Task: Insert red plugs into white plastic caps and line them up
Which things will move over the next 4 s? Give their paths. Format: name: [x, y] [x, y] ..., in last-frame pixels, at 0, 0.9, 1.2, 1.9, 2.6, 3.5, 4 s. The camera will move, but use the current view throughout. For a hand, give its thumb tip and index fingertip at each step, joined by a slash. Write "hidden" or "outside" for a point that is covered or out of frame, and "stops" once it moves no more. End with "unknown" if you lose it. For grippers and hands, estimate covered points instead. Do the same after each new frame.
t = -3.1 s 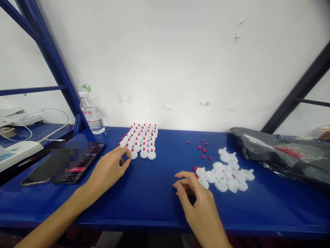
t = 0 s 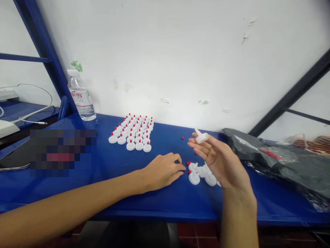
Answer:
white plastic nozzle cap: [202, 137] [183, 147] [182, 149] [181, 148] [116, 145] [124, 145] [124, 145]
small red plug: hidden [173, 144] [174, 147] [173, 146] [117, 139] [122, 140] [122, 140]
white plastic nozzle cap: [194, 178] [194, 178] [194, 178] [194, 178] [194, 178] [195, 178] [213, 156]
left hand: [182, 174]/[186, 171] [176, 144]/[177, 144] [176, 146]/[178, 146] [177, 145]/[177, 146] [119, 140]/[119, 142] [185, 166]/[188, 159] [188, 167]/[190, 163]
right hand: [207, 136]/[195, 136] [180, 153]/[180, 143] [179, 154]/[178, 143] [177, 154]/[177, 142] [190, 146]/[185, 143] [200, 170]/[202, 175] [213, 146]/[210, 150]

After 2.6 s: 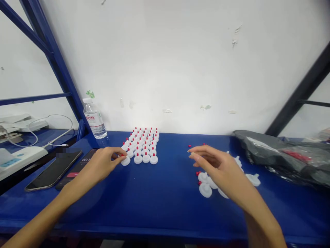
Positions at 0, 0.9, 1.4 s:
white plastic nozzle cap: [205, 190] [206, 189] [221, 164]
left hand: [128, 155]/[128, 156] [195, 177]/[198, 169] [198, 177]/[201, 173]
right hand: [194, 155]/[189, 153] [210, 180]/[213, 186] [218, 153]/[217, 158]

